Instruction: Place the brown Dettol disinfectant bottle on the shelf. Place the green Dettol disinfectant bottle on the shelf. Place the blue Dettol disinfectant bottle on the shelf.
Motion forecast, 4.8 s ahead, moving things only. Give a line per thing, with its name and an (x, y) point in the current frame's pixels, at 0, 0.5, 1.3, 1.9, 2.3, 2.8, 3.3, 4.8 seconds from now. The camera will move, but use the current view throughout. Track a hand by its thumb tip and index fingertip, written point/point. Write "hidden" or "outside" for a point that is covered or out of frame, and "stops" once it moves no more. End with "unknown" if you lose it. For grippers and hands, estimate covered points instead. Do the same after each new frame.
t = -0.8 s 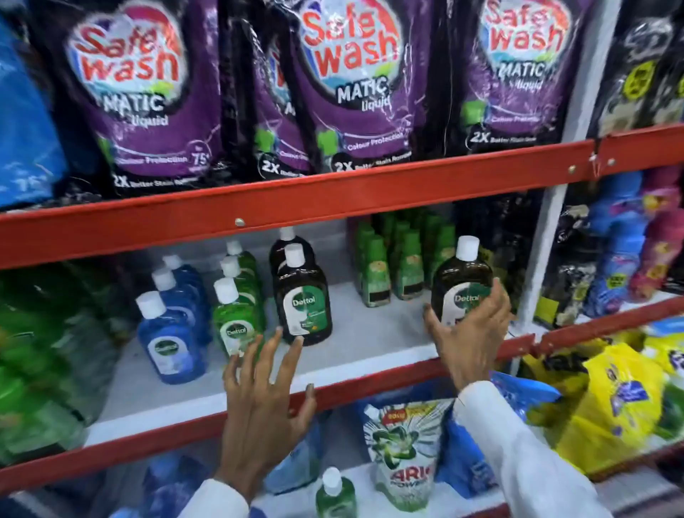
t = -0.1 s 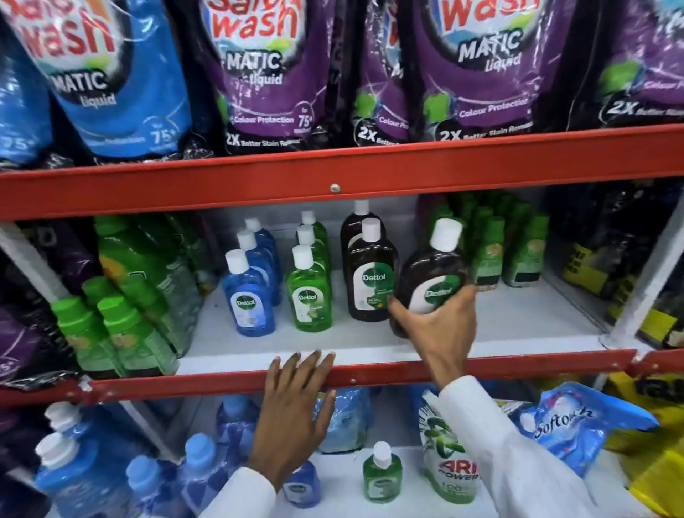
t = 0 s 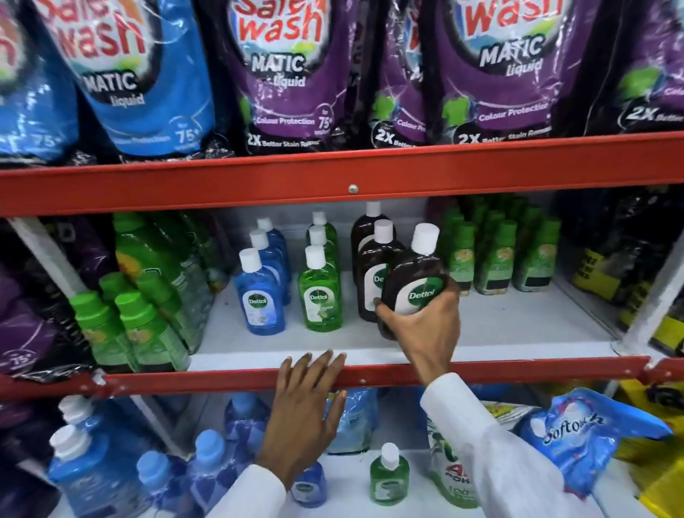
brown Dettol bottle: (411, 285) (392, 299) stops
green Dettol bottle: (389, 477) (389, 477) (389, 475) (357, 374) (312, 318) stops
blue Dettol bottle: (309, 484) (309, 484) (309, 484) (309, 484) (309, 484) (309, 484) (302, 476) (249, 322)
left hand: (344, 392)/(342, 356) (346, 396)/(344, 354) (311, 416)/(311, 358) (256, 403)/(262, 355) (242, 411)/(252, 357) (244, 415)/(252, 360) (228, 427)/(236, 362) (227, 412)/(213, 349)
right hand: (377, 302)/(435, 284) (356, 317)/(420, 293) (358, 482)/(410, 452) (318, 374)/(370, 353) (285, 307)/(327, 294) (290, 327)/(351, 294) (279, 487)/(314, 448) (230, 322)/(254, 289)

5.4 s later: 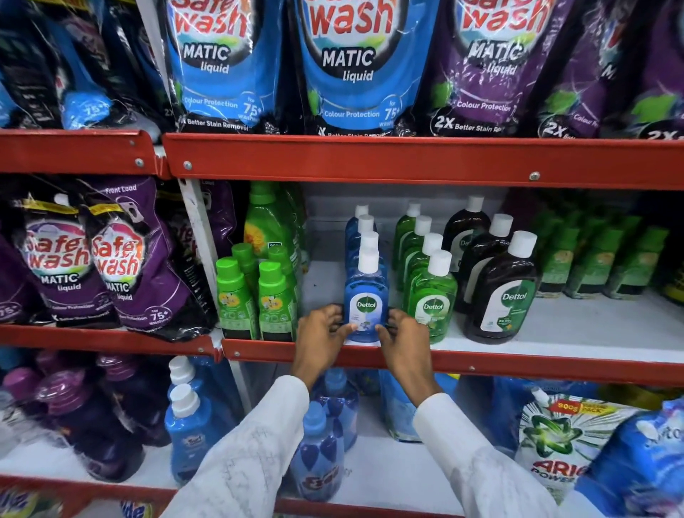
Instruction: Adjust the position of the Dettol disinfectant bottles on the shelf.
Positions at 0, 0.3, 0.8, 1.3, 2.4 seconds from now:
left hand: (354, 329)/(345, 313) (357, 327)/(343, 308) (414, 328)/(409, 311) (414, 324)/(408, 313) (486, 320)/(465, 309)
right hand: (379, 328)/(383, 317) (376, 327)/(383, 312) (454, 333)/(452, 313) (450, 325)/(451, 314) (527, 326)/(520, 314)

